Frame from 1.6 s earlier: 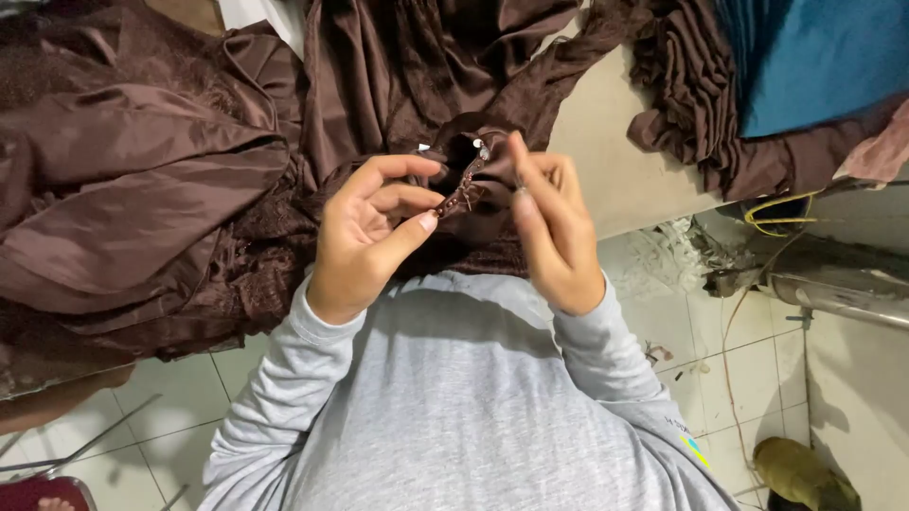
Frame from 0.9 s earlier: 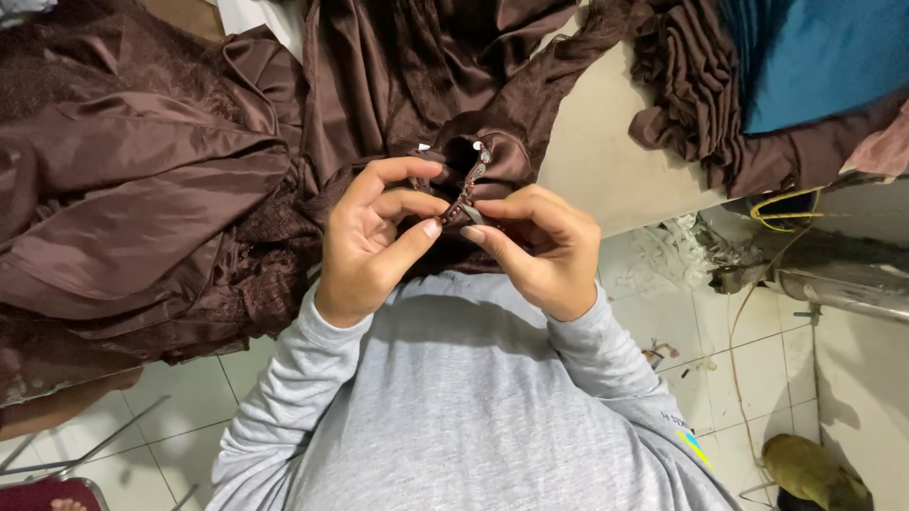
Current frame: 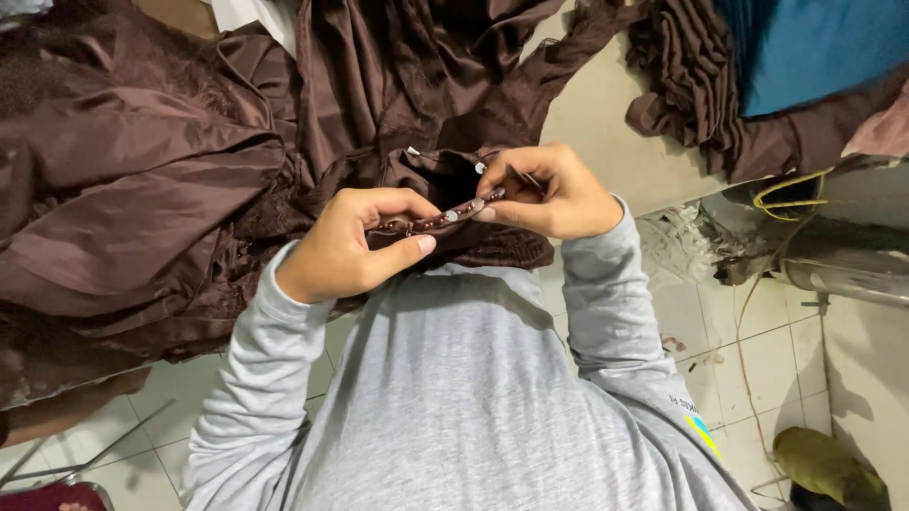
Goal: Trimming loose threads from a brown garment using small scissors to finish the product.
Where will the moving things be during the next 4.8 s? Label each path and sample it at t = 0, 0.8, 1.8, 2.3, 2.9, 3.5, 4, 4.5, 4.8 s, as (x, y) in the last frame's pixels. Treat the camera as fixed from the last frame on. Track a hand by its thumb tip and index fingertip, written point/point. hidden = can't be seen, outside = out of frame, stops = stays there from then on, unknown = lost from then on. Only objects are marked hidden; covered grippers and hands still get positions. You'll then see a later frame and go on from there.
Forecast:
small red-handled thread snips: (528, 182) (554, 202) (531, 182) (578, 219) (542, 231) (584, 195) (511, 197) (543, 217) (541, 207)
left hand: (432, 240)/(449, 223) (448, 250)/(468, 232) (368, 227)/(390, 208) (398, 183)/(391, 161) (415, 161)/(395, 157) (411, 172)/(420, 157) (430, 199)/(434, 169) (405, 182)/(419, 176) (415, 187)/(433, 184)
right hand: (477, 213)/(473, 193) (497, 218)/(494, 211) (486, 201)/(482, 187) (549, 184)/(547, 195) (538, 229)/(544, 206) (578, 183)/(585, 163) (459, 203)/(459, 197) (492, 204)/(488, 198) (493, 194)/(490, 188)

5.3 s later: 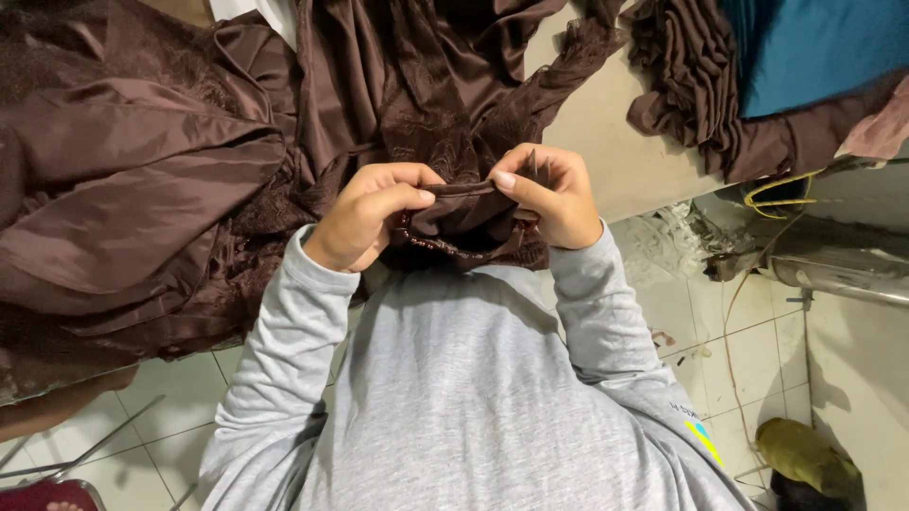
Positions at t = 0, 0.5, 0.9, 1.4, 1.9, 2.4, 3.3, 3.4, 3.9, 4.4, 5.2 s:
brown satin dress with beaded neckline: (423, 116) (420, 105) (397, 131) (418, 117) (409, 91) (418, 122) (410, 112) (406, 121) (411, 113) (391, 113) (397, 114)
small red-handled thread snips: (537, 182) (480, 181) (477, 169) (594, 99) (489, 183) (477, 179) (513, 164) (501, 171) (512, 209) (471, 210) hidden
left hand: (432, 198)/(444, 200) (398, 180)/(403, 157) (177, 237)/(178, 220) (271, 258)/(253, 243) (393, 134)/(360, 120) (444, 207)/(426, 143) (269, 327)/(272, 369) (309, 293)/(304, 278) (328, 161)/(343, 160) (325, 155)/(353, 154) (409, 233)/(415, 212)
right hand: (495, 177)/(496, 181) (443, 223)/(449, 145) (446, 191)/(449, 161) (586, 70)/(599, 80) (467, 174)/(464, 146) (453, 188)/(453, 186) (482, 170)/(496, 174) (473, 174)/(481, 178) (509, 165)/(502, 159) (428, 195)/(434, 204) (512, 155)/(514, 163)

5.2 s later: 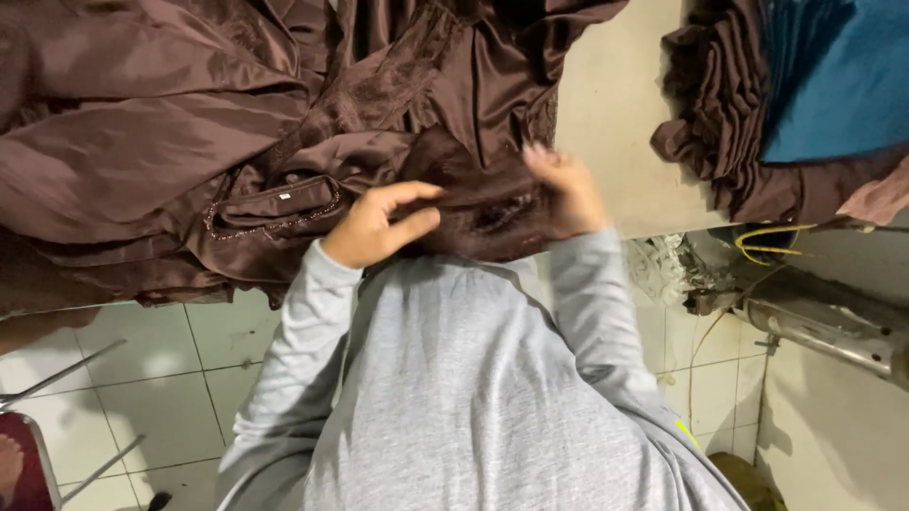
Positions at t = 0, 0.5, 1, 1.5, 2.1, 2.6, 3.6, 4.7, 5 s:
brown satin dress with beaded neckline: (440, 85) (443, 74) (477, 43) (469, 31) (457, 95) (435, 102) (447, 113) (421, 142) (426, 138)
small red-handled thread snips: hidden hidden (553, 88) (522, 2) (549, 148) (540, 168) (556, 128) hidden hidden
left hand: (432, 210)/(440, 190) (419, 71)/(408, 50) outside (459, 16)/(460, 11) (418, 147)/(427, 144) (404, 171)/(422, 154) (494, 231)/(492, 232) (468, 236)/(477, 244) (472, 226)/(480, 236)
right hand: (545, 151)/(546, 159) (661, 135)/(661, 129) (550, 49)/(530, 51) (470, 1)/outside (489, 150)/(504, 77) (483, 181)/(486, 178) (504, 140)/(514, 150) (483, 272)/(470, 262) (480, 254)/(474, 252)

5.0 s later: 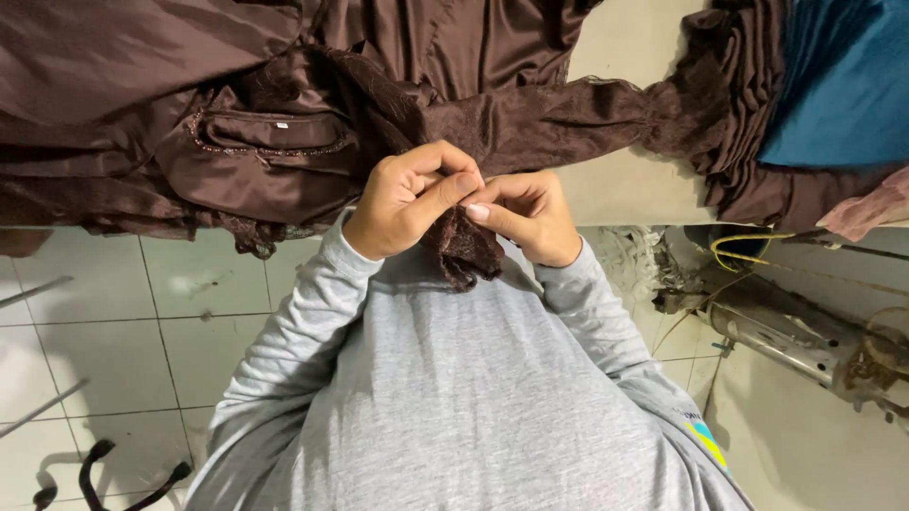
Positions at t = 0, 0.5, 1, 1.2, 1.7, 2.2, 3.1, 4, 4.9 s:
brown satin dress with beaded neckline: (433, 68) (430, 62) (424, 64) (416, 64) (393, 72) (422, 69) (436, 67) (437, 69) (430, 61)
small red-handled thread snips: hidden hidden (493, 196) (479, 184) (473, 199) (510, 214) (517, 220) hidden (494, 202)
left hand: (475, 172)/(482, 184) (465, 162)/(475, 174) (435, 144)/(446, 151) (320, 148)/(334, 154) (438, 236)/(402, 154) (430, 200)/(442, 195) (440, 197)/(446, 192) (453, 189)/(458, 189) (257, 169)/(264, 168)
right hand: (475, 210)/(469, 209) (474, 198)/(466, 204) (447, 228)/(446, 192) (428, 197)/(434, 191) (433, 205)/(437, 207) (467, 222)/(470, 222) (478, 231)/(481, 236) (461, 219)/(456, 225) (447, 192)/(453, 185)

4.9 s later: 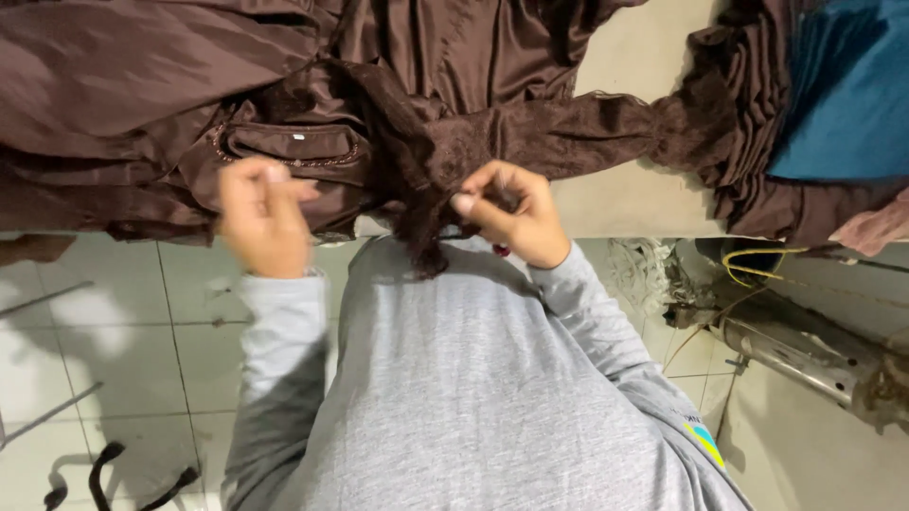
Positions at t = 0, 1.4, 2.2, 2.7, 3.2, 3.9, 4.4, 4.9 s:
brown satin dress with beaded neckline: (443, 78) (444, 82) (442, 75) (449, 80) (449, 76) (464, 46) (493, 8) (479, 10)
small red-handled thread snips: (503, 213) (484, 207) (499, 209) (483, 212) (465, 233) (561, 150) (554, 6) (543, 30)
left hand: (276, 180)/(283, 179) (370, 149)/(393, 137) (341, 119)/(371, 110) (428, 171)/(433, 157) (403, 125)/(427, 129) (363, 179)/(336, 153) outside outside
right hand: (458, 203)/(463, 196) (493, 145)/(476, 132) (505, 146)/(495, 154) (464, 152)/(468, 182) (464, 152)/(431, 155) (546, 115)/(533, 116) outside (529, 17)/(527, 18)

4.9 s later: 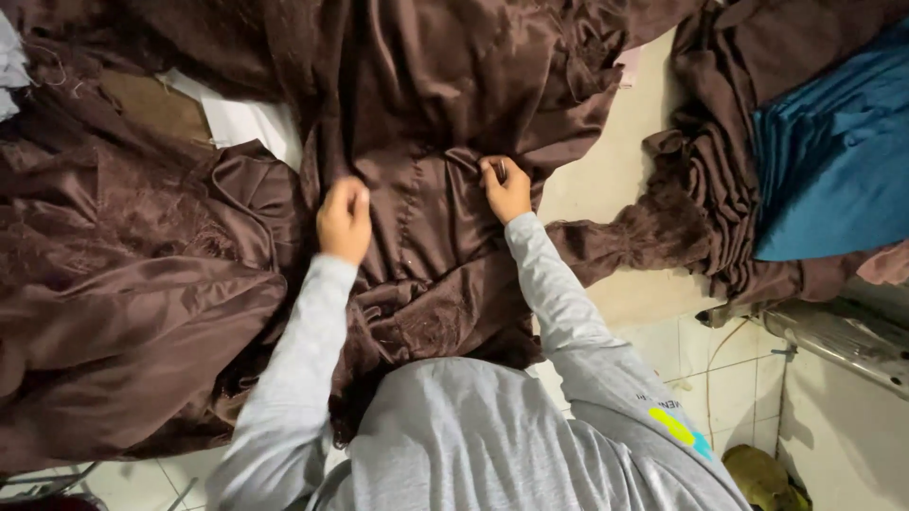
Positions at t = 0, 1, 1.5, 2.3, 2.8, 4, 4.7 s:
brown satin dress with beaded neckline: (433, 185) (434, 211) (410, 304) (381, 316) (364, 333) (365, 453) (384, 353)
small red-handled thread snips: (500, 172) (602, 237) (535, 344) hidden hidden (450, 400) (485, 350)
left hand: (370, 195)/(368, 196) (238, 221)/(217, 206) (329, 397)/(278, 387) (265, 420)/(251, 411) (266, 410)/(251, 408) (306, 498)/outside (222, 435)/(232, 434)
right hand: (483, 165)/(482, 162) (580, 224)/(581, 218) (510, 342)/(517, 322) (534, 311)/(529, 297) (371, 377)/(370, 371) (435, 385)/(414, 376) (454, 360)/(474, 330)

